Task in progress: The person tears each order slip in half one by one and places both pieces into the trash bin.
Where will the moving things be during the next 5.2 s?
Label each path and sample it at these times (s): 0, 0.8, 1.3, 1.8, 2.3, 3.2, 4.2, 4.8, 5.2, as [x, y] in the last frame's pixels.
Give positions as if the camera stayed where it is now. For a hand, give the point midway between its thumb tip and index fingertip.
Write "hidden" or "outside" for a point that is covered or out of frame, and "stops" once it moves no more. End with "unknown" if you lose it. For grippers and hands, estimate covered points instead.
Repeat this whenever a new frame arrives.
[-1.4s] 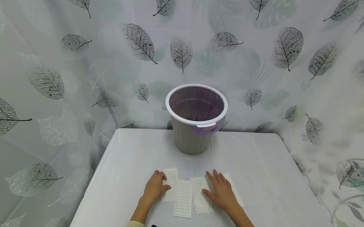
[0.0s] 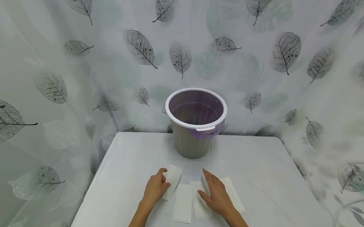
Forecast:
white lined order slip: [172, 182] [188, 181] [188, 189] [190, 195] stops
left hand: [170, 179] [187, 180] [187, 173] [191, 189] [192, 189] [193, 187] [192, 184] [192, 186] [191, 188]
right hand: [202, 181] [195, 178] [194, 185] [191, 191] [191, 190] [192, 188] [193, 185] [191, 188] [192, 189]

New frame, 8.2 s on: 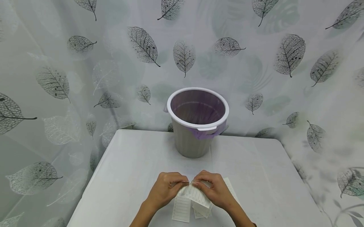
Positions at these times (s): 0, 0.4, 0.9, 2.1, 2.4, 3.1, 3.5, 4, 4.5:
white lined order slip: [192, 192] [192, 192] [191, 192] [193, 190] [193, 191] [195, 190] [198, 189] [206, 177] [205, 150]
left hand: [190, 184] [190, 184] [190, 184] [189, 183] [189, 183] [187, 180] [184, 177] [177, 166] [174, 139]
right hand: [194, 184] [194, 184] [194, 184] [195, 182] [196, 181] [198, 181] [200, 178] [206, 166] [206, 140]

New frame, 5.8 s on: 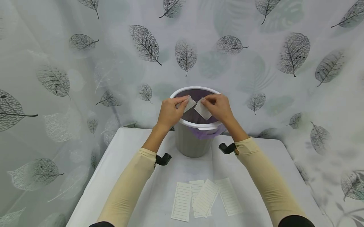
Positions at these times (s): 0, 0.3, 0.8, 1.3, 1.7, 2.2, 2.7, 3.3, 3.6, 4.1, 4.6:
left hand: [190, 99] [193, 103] [190, 105] [183, 110] [179, 126] [176, 148] [176, 162] [177, 175] [179, 182] [181, 188] [181, 190]
right hand: [204, 101] [205, 104] [206, 104] [210, 109] [212, 124] [213, 145] [207, 162] [204, 175] [201, 179] [200, 183] [197, 190]

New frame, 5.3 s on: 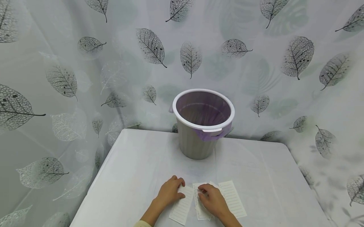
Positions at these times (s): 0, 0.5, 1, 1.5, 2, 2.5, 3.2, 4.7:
white lined order slip: [182, 205] [179, 202] [185, 191] [191, 190] [193, 190] [193, 190] [195, 199] [197, 200]
left hand: [186, 192] [185, 190] [186, 181] [189, 179] [189, 174] [189, 173] [195, 189] [199, 189]
right hand: [201, 192] [200, 191] [197, 188] [198, 186] [199, 185] [200, 184] [198, 191] [198, 188]

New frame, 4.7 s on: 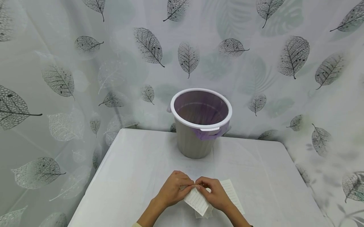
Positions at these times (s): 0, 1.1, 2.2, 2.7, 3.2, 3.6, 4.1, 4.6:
white lined order slip: [195, 198] [195, 189] [194, 184] [193, 182] [194, 181] [194, 181] [194, 181] [198, 181]
left hand: [197, 188] [193, 180] [192, 174] [191, 173] stops
right hand: [196, 187] [199, 180] [199, 175] [198, 173] [198, 173] [198, 173] [198, 173] [202, 171]

